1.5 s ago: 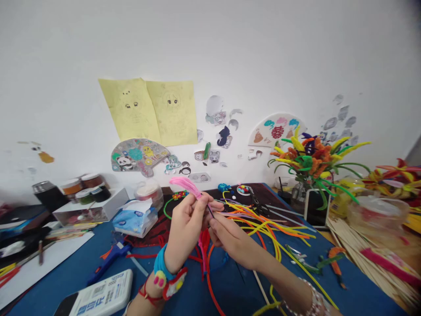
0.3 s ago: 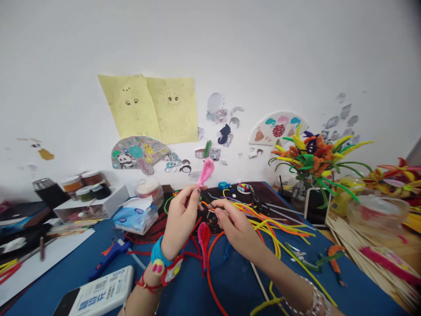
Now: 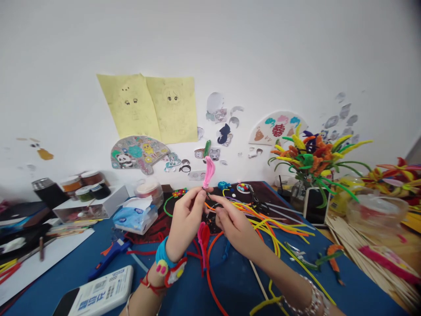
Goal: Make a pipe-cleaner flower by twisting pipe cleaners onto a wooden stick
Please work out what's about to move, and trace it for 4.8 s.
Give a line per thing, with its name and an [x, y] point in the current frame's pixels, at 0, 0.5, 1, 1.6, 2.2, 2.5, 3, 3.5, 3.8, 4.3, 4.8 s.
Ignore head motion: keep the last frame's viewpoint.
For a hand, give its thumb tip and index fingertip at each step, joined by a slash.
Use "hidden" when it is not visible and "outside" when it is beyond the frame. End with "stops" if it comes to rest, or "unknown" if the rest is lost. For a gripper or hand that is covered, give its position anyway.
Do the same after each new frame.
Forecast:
light pink pipe-cleaner petal: [209, 174] [210, 188] [222, 243] [217, 246] stops
thin dark green stick: [212, 209] [243, 228] [259, 227] [260, 226] hidden hidden hidden hidden hidden hidden hidden
blue pipe-cleaner petal: [227, 249] [227, 249] [227, 249] [227, 238] [220, 221] [224, 215] [229, 218] [227, 211] [222, 207] [218, 207] [215, 213]
left hand: [206, 193]/[212, 188] [212, 199]/[215, 206] [219, 254]/[216, 253] [230, 243]/[227, 245] [225, 216]/[223, 221] [231, 224]/[228, 225] [227, 220]/[229, 222] [228, 216]/[229, 215] [224, 210]/[225, 205] [222, 209]/[221, 214] [222, 214]/[222, 215]
right hand: [219, 209]/[209, 198] [234, 198]/[228, 199] [252, 189]/[247, 189] [244, 190]/[240, 191] [233, 208]/[236, 216] [228, 212]/[228, 218] [239, 218]/[229, 208] [235, 208]/[231, 207] [227, 207]/[225, 204] [225, 207]/[221, 206] [225, 208]/[219, 203]

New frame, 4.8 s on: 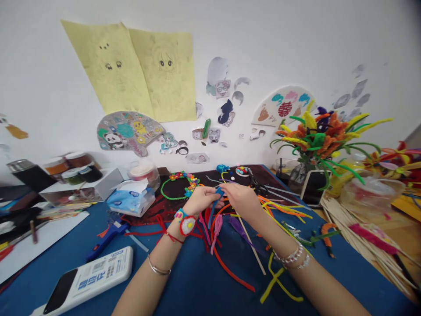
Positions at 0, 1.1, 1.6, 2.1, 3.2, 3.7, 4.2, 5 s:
blue pipe-cleaner petal: [218, 196] [222, 198] [213, 192] [223, 206] [219, 214] [219, 214] [219, 214] [219, 210]
purple pipe-cleaner petal: [237, 226] [229, 205] [226, 204] [231, 221] [242, 238] stops
hot pink pipe-cleaner petal: [204, 228] [204, 228] [204, 228] [204, 228] [204, 228] [205, 219] [207, 213] [232, 234]
left hand: [223, 196]/[223, 197] [231, 209]/[231, 208] [229, 205]/[227, 203] [228, 209]/[225, 216] [205, 199]/[205, 193] [199, 195]/[198, 198] [200, 190]/[200, 191] [227, 227]/[216, 224]
right hand: [226, 190]/[220, 185] [231, 204]/[229, 204] [227, 194]/[222, 196] [248, 207]/[241, 201] [269, 196]/[265, 197] [265, 198]/[261, 200] stops

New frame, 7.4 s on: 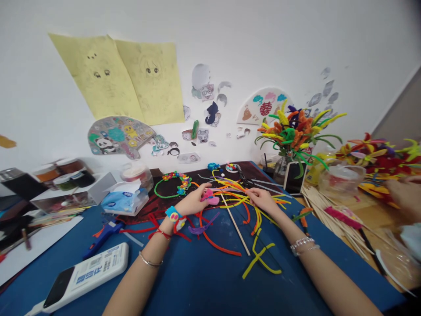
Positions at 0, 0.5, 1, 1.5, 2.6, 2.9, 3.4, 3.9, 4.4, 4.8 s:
light pink pipe-cleaner petal: [212, 200] [214, 189] [229, 200] [239, 195] [225, 205] [222, 208] [231, 220] [240, 226] [250, 233] [247, 247]
blue pipe-cleaner petal: [210, 197] [221, 193] [233, 189] hidden hidden [221, 206] [230, 216] [235, 225] [241, 235] [247, 245]
purple pipe-cleaner petal: [196, 230] [196, 230] [196, 230] [196, 230] hidden hidden [199, 216] [208, 215] [217, 215] [211, 219]
hot pink pipe-cleaner petal: [208, 193] [219, 190] [227, 203] [222, 189] [224, 202] [224, 205] [234, 215] [243, 222] [253, 229] [252, 243]
red pipe-cleaner petal: [197, 207] [197, 207] [197, 207] [197, 207] [197, 207] [197, 207] [197, 207] [216, 211] [233, 213] [232, 218]
left hand: [208, 202]/[212, 186] [213, 198]/[215, 203] [233, 212]/[237, 216] [223, 200]/[224, 213] unknown
right hand: [248, 192]/[247, 197] [247, 191]/[246, 193] [235, 197]/[232, 203] [238, 196]/[233, 187] [243, 195]/[240, 193] [264, 185]/[264, 182] [269, 185]/[270, 183] [269, 185]/[270, 183] [252, 193]/[250, 191] [250, 195]/[248, 193]

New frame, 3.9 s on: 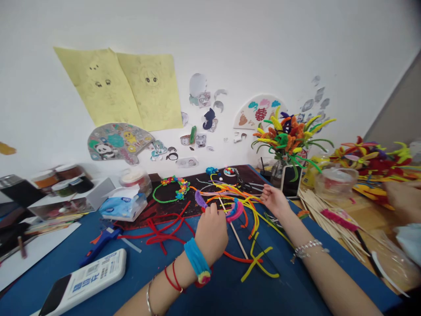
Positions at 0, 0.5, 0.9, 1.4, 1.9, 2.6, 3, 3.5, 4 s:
light pink pipe-cleaner petal: [237, 229] [248, 236] [245, 250] [250, 210] [236, 242] [232, 249] stops
blue pipe-cleaner petal: [231, 228] [237, 238] [242, 248] [258, 203] [245, 217] [232, 231] [237, 234] stops
purple pipe-cleaner petal: [205, 219] [215, 218] [208, 223] [218, 205] [210, 222] [209, 218] stops
hot pink pipe-cleaner petal: [239, 225] [250, 232] [249, 247] [251, 205] [236, 236] [236, 244] stops
red pipe-cleaner petal: [206, 215] [225, 217] [225, 221] [225, 221] [224, 221] [229, 221] [228, 220] hidden hidden
right hand: [266, 188]/[266, 186] [248, 197]/[246, 195] [247, 198]/[245, 196] [247, 198]/[245, 196] [247, 198]/[244, 196] [245, 203]/[242, 198] [253, 194]/[249, 193] [244, 202]/[242, 190] [239, 204]/[239, 190]

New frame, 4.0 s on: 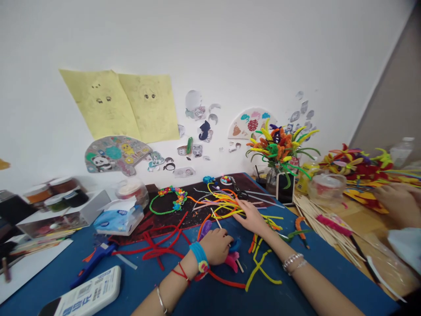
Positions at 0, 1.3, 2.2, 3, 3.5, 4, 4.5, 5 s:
yellow pipe cleaner: hidden hidden hidden [290, 187] [293, 184] [255, 218] [238, 245] [233, 239]
orange pipe cleaner: hidden [230, 203] [227, 205] [269, 191] [290, 181] [254, 198] [238, 205] [238, 206]
left hand: [230, 247]/[235, 242] [229, 241]/[233, 234] [226, 238]/[230, 231] [227, 238]/[231, 230] [227, 239]/[230, 230] [223, 243]/[230, 230] [238, 221]/[242, 233] [240, 233]/[246, 239]
right hand: [237, 214]/[235, 199] [246, 206]/[240, 201] [238, 205]/[236, 202] [281, 187]/[283, 185] [300, 189]/[299, 187] [257, 194]/[257, 191] [237, 207]/[237, 205] [237, 206]/[234, 202]

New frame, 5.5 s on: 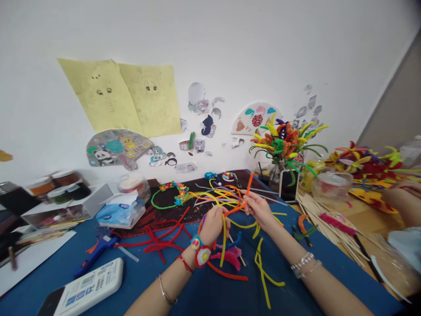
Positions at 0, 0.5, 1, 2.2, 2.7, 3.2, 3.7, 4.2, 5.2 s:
yellow pipe cleaner: [224, 224] [193, 186] [203, 183] [205, 193] [204, 190] [212, 202] [194, 187] [185, 185] [170, 182]
orange pipe cleaner: [245, 198] [256, 183] hidden hidden hidden hidden hidden hidden hidden
yellow pipe cleaner: hidden hidden hidden [254, 212] [252, 173] [240, 206] [229, 200] hidden hidden
left hand: [225, 207]/[228, 212] [197, 187]/[203, 189] [207, 190]/[211, 191] [200, 188]/[192, 198] [198, 187]/[191, 199] [216, 196]/[218, 201] [196, 185]/[191, 197] [185, 182]/[180, 193] [171, 181]/[164, 190]
right hand: [246, 197]/[242, 192] [263, 192]/[262, 194] [230, 227]/[225, 223] [239, 207]/[240, 210] [262, 190]/[257, 185] [245, 205]/[237, 201] [246, 204]/[237, 200] [236, 209]/[232, 195] [231, 221]/[240, 236]

